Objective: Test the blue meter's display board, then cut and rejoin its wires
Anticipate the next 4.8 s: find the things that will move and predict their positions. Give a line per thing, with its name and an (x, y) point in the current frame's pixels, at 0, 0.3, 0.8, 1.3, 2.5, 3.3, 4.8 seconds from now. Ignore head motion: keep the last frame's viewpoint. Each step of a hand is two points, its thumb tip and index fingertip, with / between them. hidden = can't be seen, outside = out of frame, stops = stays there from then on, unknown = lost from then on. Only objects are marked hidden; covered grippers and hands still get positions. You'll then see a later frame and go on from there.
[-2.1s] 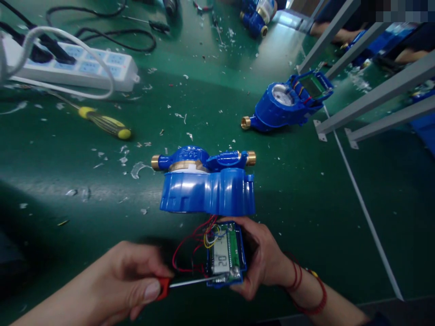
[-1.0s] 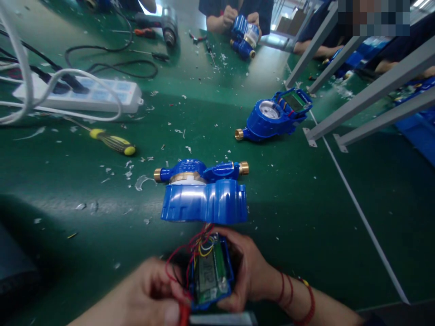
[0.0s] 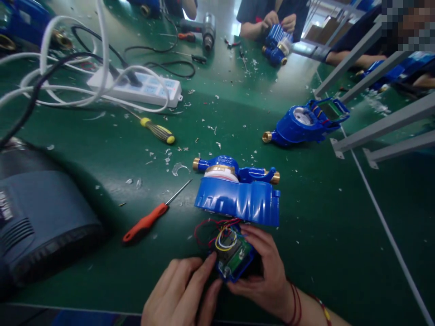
LCD display board in blue housing: (234, 255) (230, 258) (231, 251) (229, 253) (225, 258) stops
right hand: (229, 275)/(244, 235) (227, 281)/(241, 242) (226, 275)/(244, 237) (219, 277)/(246, 234) (216, 287)/(243, 242) (218, 287)/(244, 246) (215, 299)/(244, 233)

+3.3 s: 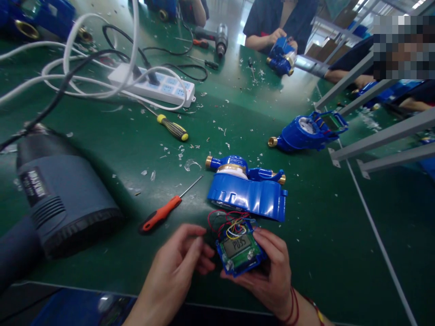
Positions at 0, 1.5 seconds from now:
left hand: (205, 240)/(207, 235) (216, 250)/(216, 237)
right hand: (229, 274)/(256, 236) (228, 283)/(255, 225)

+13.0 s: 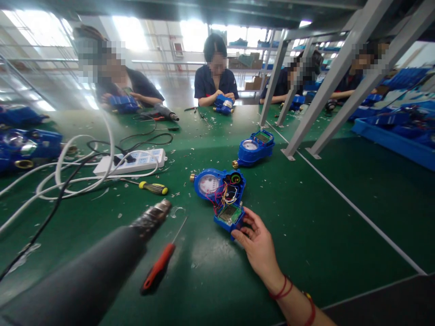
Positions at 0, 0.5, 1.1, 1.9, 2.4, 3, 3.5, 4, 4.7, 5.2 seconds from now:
LCD display board in blue housing: (229, 217) (222, 222) (225, 224) (227, 223) (225, 224) (223, 224) stops
right hand: (233, 231)/(244, 209) (227, 237)/(235, 211) (229, 221)/(228, 216) (231, 217)/(226, 210) (231, 217)/(227, 210) (229, 219)/(225, 213) (228, 224)/(226, 215) (224, 230)/(230, 216) stops

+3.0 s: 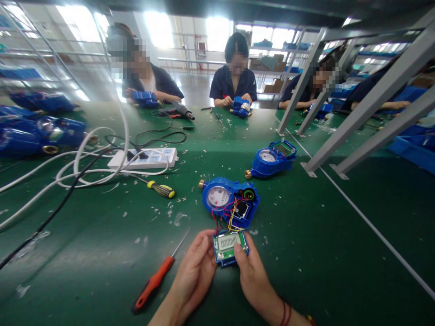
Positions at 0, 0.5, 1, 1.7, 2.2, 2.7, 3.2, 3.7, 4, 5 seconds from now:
left hand: (210, 236)/(215, 233) (212, 231)/(215, 231) (217, 234)/(216, 244) (213, 233)/(214, 242) (215, 232)/(213, 244) (214, 242)/(217, 231) stops
right hand: (237, 242)/(233, 231) (235, 247)/(234, 234) (230, 253)/(238, 235) (230, 252)/(239, 233) (228, 253)/(238, 233) (236, 241)/(230, 232) (236, 242)/(231, 231) (235, 242)/(229, 232) (234, 241)/(229, 231) (238, 244)/(241, 230)

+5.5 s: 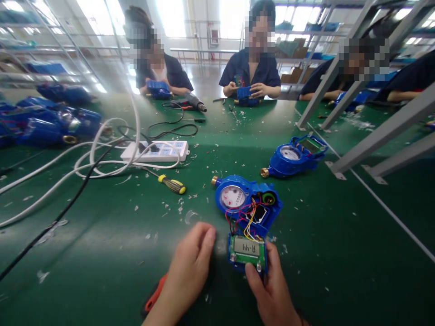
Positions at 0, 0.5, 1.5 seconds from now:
left hand: (216, 229)/(217, 237) (233, 234)/(233, 241) (231, 237)/(234, 239)
right hand: (250, 261)/(256, 240) (241, 269)/(253, 241) (251, 259)/(257, 235)

